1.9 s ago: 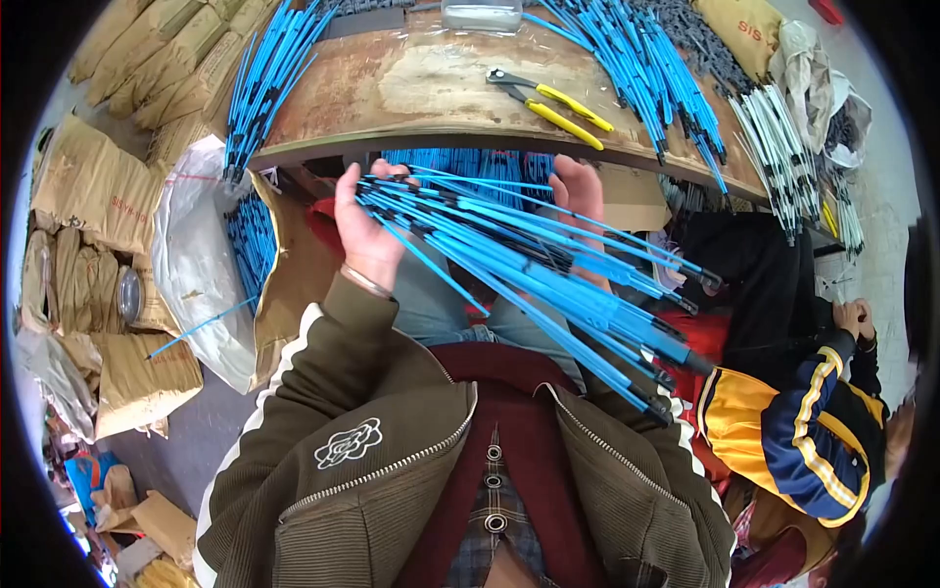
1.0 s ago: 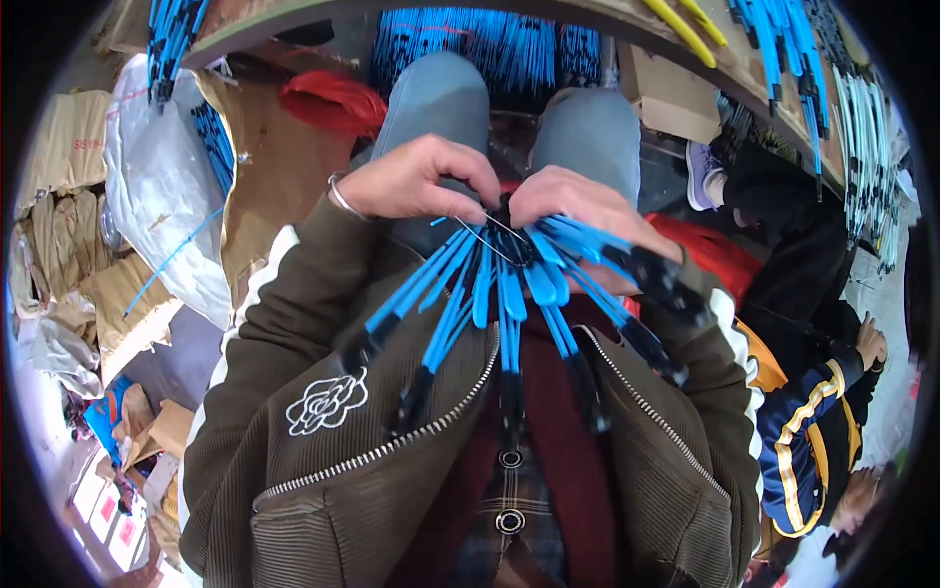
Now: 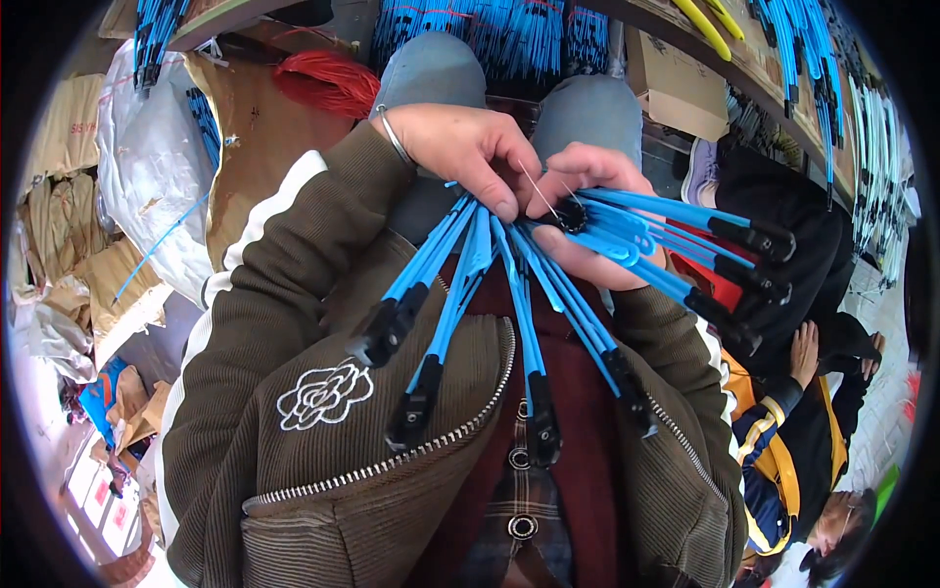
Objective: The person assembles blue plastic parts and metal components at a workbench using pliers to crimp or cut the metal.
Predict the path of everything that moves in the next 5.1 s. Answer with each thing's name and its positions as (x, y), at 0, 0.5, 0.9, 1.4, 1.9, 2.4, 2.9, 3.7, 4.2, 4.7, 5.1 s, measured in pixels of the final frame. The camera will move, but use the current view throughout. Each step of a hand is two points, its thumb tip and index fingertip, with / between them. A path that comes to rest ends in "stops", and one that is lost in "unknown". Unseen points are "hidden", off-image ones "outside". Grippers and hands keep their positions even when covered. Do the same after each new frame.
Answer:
blue umbrella rib assembly: (540, 265) (596, 130) (602, 198) (624, 182) (637, 158) (630, 162) (622, 162) (548, 113) (528, 139) (510, 137) (443, 81)
left hand: (514, 221)/(524, 213) (480, 93)/(518, 107) (469, 95)/(487, 92) (548, 118)/(531, 121) (562, 131)/(546, 127) (568, 130)/(555, 118) (561, 134)/(555, 123) (512, 123)/(532, 87) (513, 159)/(526, 122) (487, 125)/(501, 111) (424, 66)/(429, 56)
right hand: (538, 238)/(546, 158) (614, 134)/(633, 80) (616, 216)/(600, 144) (602, 183)/(620, 98) (633, 136)/(664, 97) (617, 133)/(660, 110) (604, 130)/(653, 101) (547, 105)/(588, 44) (527, 134)/(574, 71) (578, 131)/(604, 56) (522, 194)/(517, 153)

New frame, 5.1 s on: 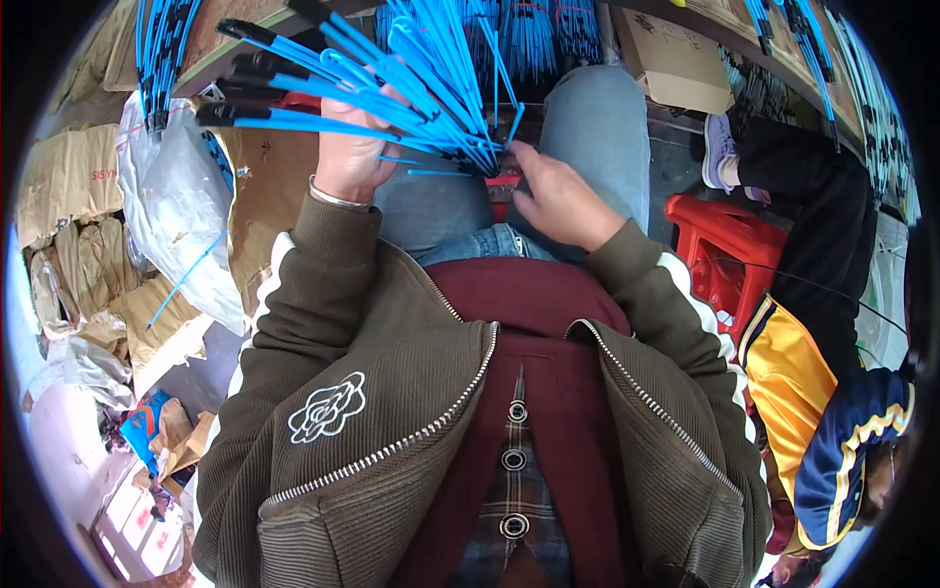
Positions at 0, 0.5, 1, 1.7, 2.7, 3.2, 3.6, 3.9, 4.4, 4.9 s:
blue umbrella rib assembly: (411, 91) (415, 83) (464, 85) (433, 24) (492, 192) (489, 145) (499, 158) (518, 145) (496, 108) (493, 106)
left hand: (391, 81)/(394, 71) (363, 72)/(367, 59) (414, 37)/(425, 30) outside (467, 202)/(486, 168) (490, 157)/(494, 146) (506, 151)/(502, 129) (476, 131)/(513, 53) unknown
right hand: (520, 190)/(509, 151) (510, 180)/(514, 161) (604, 207)/(620, 209) (633, 202)/(714, 81) (505, 216)/(506, 165) (502, 152)/(538, 91) (491, 168)/(508, 151) (506, 154)/(515, 130) (514, 128)/(511, 108) (511, 130)/(525, 116)

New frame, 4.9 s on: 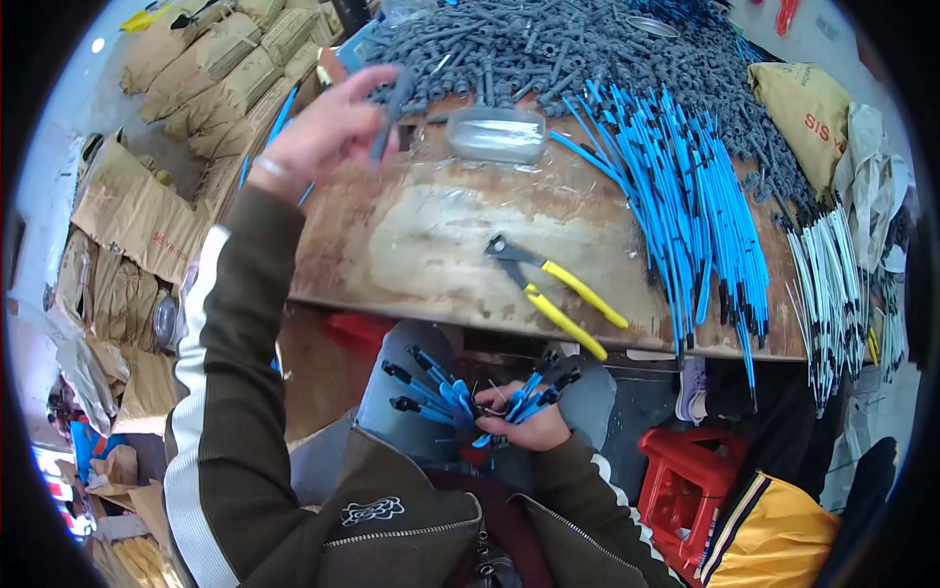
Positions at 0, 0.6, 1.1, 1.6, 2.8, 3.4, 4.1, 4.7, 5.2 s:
blue umbrella rib assembly: (473, 407) (455, 442) (456, 452) (459, 452) (463, 445) (432, 415) (448, 400) (438, 442) (449, 451)
gray plastic umbrella runner: (392, 113) (398, 348) (446, 429) (450, 441) (460, 437) hidden hidden (443, 435) (449, 435)
left hand: (384, 111)/(394, 79) (385, 381)/(416, 326) (434, 436)/(462, 407) (434, 436)/(460, 422) (445, 434)/(464, 431) (399, 415)/(427, 389) (442, 420)/(446, 392) (436, 451)/(441, 424) (446, 453)/(448, 419)
right hand: (481, 427)/(493, 417) (461, 457)/(474, 445) (455, 461)/(469, 447) (455, 461)/(469, 432) (460, 451)/(477, 415) (442, 446)/(460, 396) (449, 434)/(473, 407) (467, 471)/(468, 451) (465, 483)/(469, 462)

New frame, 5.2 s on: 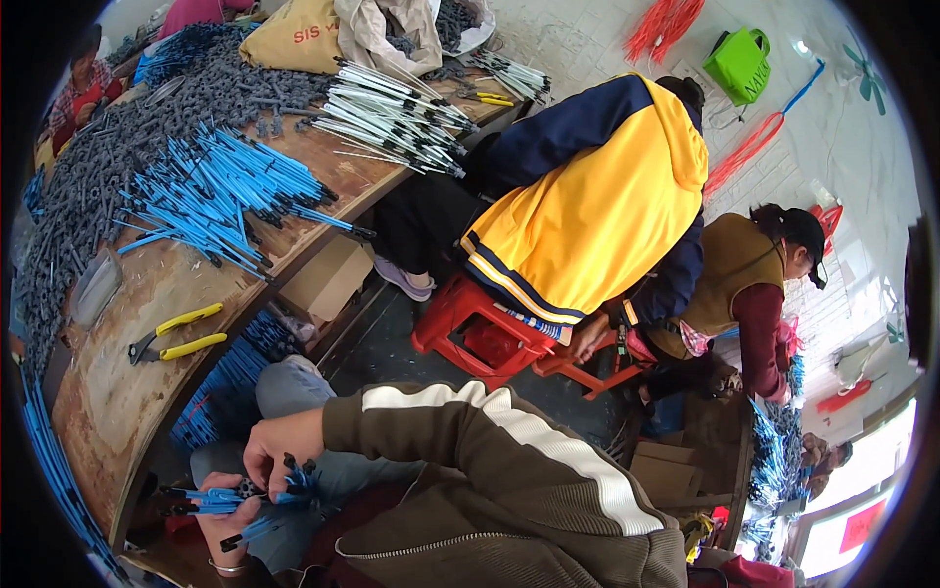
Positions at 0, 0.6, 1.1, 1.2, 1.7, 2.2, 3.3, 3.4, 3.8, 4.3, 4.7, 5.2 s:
blue umbrella rib assembly: (253, 497) (247, 499) (254, 519) (265, 524) (272, 503) (245, 470) (242, 476) (244, 477) (249, 486) (255, 482) (256, 484) (254, 494)
gray plastic umbrella runner: (246, 490) (248, 485) (254, 507) (255, 505) (262, 495) (250, 466) (244, 481) (246, 483) (250, 491) (256, 486) (254, 487) (247, 498)
left hand: (257, 501)/(232, 481) (257, 498)/(228, 476) (263, 518)/(234, 482) (276, 518)/(254, 483) (271, 508)/(239, 465) (238, 488)/(206, 454) (261, 488)/(235, 476) (262, 490)/(236, 478) (264, 491)/(239, 483) (269, 485)/(244, 483) (268, 484)/(243, 478) (270, 501)/(252, 490)
right hand: (279, 502)/(270, 489) (271, 491)/(258, 474) (273, 502)/(252, 483) (283, 507)/(259, 487) (290, 508)/(245, 493) (274, 492)/(239, 468) (268, 478)/(231, 434) (274, 480)/(244, 448) (269, 485)/(249, 471) (270, 483)/(256, 476) (271, 480)/(258, 477) (278, 485)/(269, 485)

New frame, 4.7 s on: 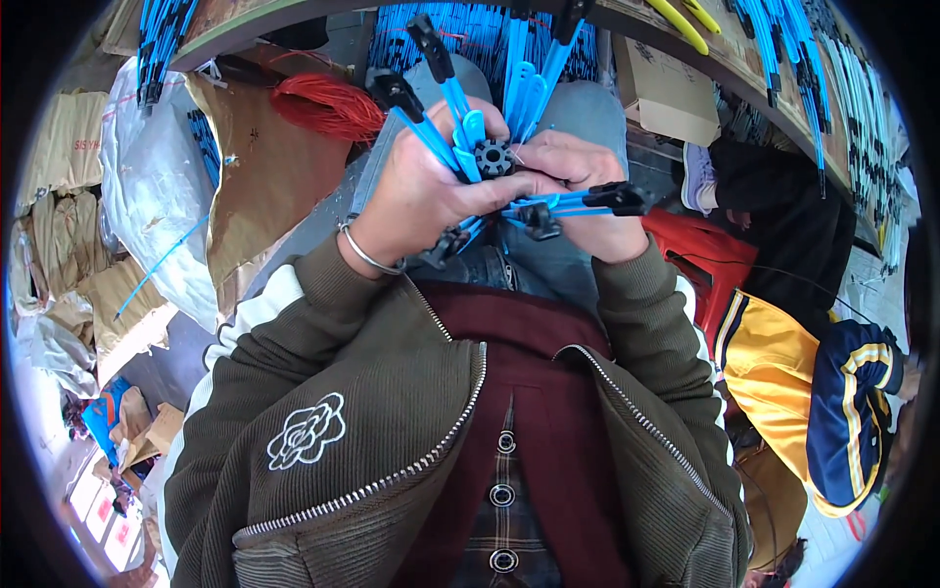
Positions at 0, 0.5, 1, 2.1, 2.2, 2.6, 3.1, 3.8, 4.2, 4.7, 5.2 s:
blue umbrella rib assembly: (499, 159) (473, 160) (475, 143) (510, 172) (509, 167) (486, 136) (472, 229) (483, 184) (464, 155) (466, 172) (456, 157)
gray plastic umbrella runner: (492, 159) (467, 156) (440, 155) (475, 184) (472, 180) (465, 155) (461, 222) (456, 186) (439, 171) (438, 179) (434, 169)
yellow-handled pliers: (681, 18) (681, 18) outside (610, 191) (609, 186) (568, 188) (557, 286) (552, 254) (552, 224) (540, 216) (531, 221)
left hand: (518, 180)/(499, 137) (486, 192)/(485, 158) (467, 186)/(477, 141) (506, 230)/(507, 168) (508, 224)/(502, 165) (504, 194)/(489, 140) (470, 266)/(492, 213) (474, 242)/(487, 187) (465, 228)/(475, 167) (468, 237)/(472, 183) (471, 224)/(467, 170)
right hand: (517, 177)/(510, 156) (508, 185)/(497, 173) outside (618, 191)/(583, 192) (613, 190)/(577, 189) (579, 210)/(575, 177) (578, 339)/(524, 285) (586, 318)/(534, 282) (590, 256)/(570, 194) (573, 259)/(540, 179) (556, 248)/(537, 193)

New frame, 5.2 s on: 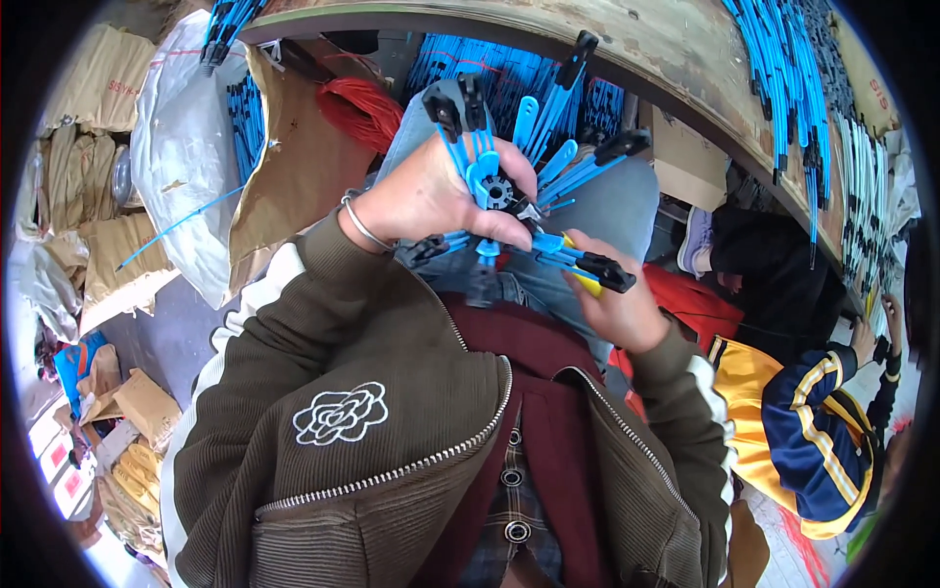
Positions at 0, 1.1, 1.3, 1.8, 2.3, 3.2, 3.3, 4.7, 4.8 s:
blue umbrella rib assembly: (514, 184) outside outside outside outside stops
yellow-handled pliers: (566, 253) (679, 147) (687, 138) (663, 64) outside outside outside (657, 7) (657, 7)
single blue umbrella rib: (176, 225) hidden hidden hidden hidden (183, 172) (190, 157) hidden hidden
right hand: (581, 281)/(574, 228) (685, 187)/(701, 144) (688, 171)/(704, 128) (672, 100)/(688, 56) (650, 27)/(663, 0) (662, 24)/(670, 16) (661, 24)/(669, 16) (729, 77)/(744, 56) (742, 90)/(750, 74)

